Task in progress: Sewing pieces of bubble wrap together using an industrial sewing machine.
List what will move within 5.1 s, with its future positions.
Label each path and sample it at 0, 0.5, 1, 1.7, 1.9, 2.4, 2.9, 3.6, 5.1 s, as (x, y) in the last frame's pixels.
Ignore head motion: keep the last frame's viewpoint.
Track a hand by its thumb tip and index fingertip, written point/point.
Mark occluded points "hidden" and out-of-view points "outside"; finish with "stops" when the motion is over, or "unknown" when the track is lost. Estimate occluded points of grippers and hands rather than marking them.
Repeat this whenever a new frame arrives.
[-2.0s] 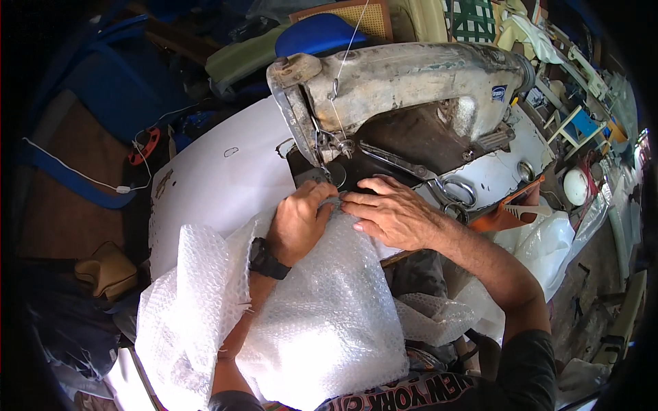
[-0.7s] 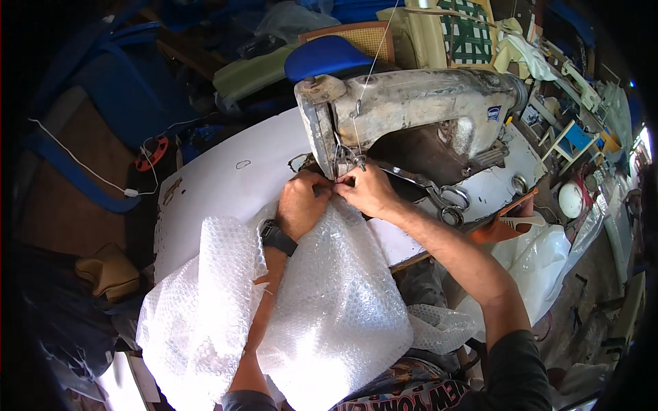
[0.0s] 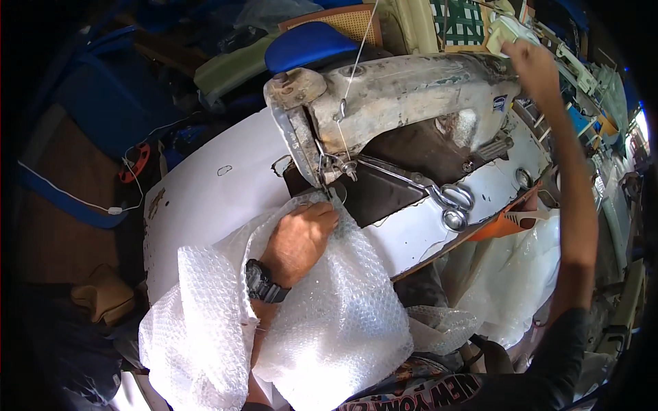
large bubble wrap sheet: (288, 308) (296, 301) (292, 303) (284, 313) (285, 314) (258, 313) (277, 295) (263, 309) (280, 317)
sewing machine handwheel: (513, 70) (524, 83) stops
left hand: (330, 224)/(337, 217) (330, 224)/(334, 218) (334, 219)/(337, 212) (309, 348)/(283, 341) (249, 372)/(193, 371) (84, 288)/(67, 284) (152, 251)/(144, 236) (337, 319)/(365, 301) (345, 315)/(359, 320)
right hand: (502, 49)/(520, 70) (529, 66)/(524, 68) (534, 105)/(526, 104) (390, 351)/(387, 339) (384, 358)/(383, 345) (376, 383)/(363, 381) (403, 339)/(403, 326) (345, 348)/(345, 348) (390, 306)/(397, 295)

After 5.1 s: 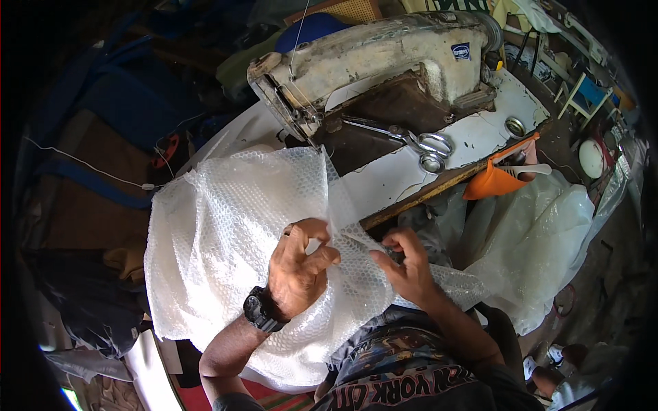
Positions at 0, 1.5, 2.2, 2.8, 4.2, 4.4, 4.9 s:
large bubble wrap sheet: (262, 257) (251, 239) (250, 257) (249, 259) (266, 259) (259, 255) (259, 254)
left hand: (320, 256)/(330, 260) (340, 272)/(346, 266) (349, 271)/(354, 260) (310, 225)/(328, 216) (310, 169)/(314, 150) (298, 163)/(302, 147) (264, 114)/(265, 106)
right hand: (371, 255)/(379, 245) (494, 117)/(503, 112) (338, 188)/(329, 169) (346, 185)/(332, 179) (345, 178)/(331, 170) stops

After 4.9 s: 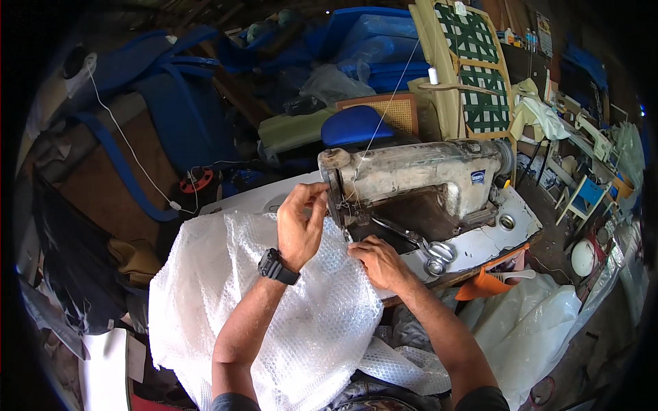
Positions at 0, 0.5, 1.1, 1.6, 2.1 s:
white sewing thread: (347, 195) (349, 201) (345, 229) (354, 245) (363, 227)
left hand: (323, 197)/(324, 190) (343, 222)/(338, 220) (328, 252)/(329, 258) (335, 321)/(341, 321) (358, 237)/(360, 241)
right hand: (363, 262)/(352, 252) (361, 262)/(354, 252) (364, 257)/(351, 246) (352, 266)/(344, 267) (368, 239)/(355, 230)

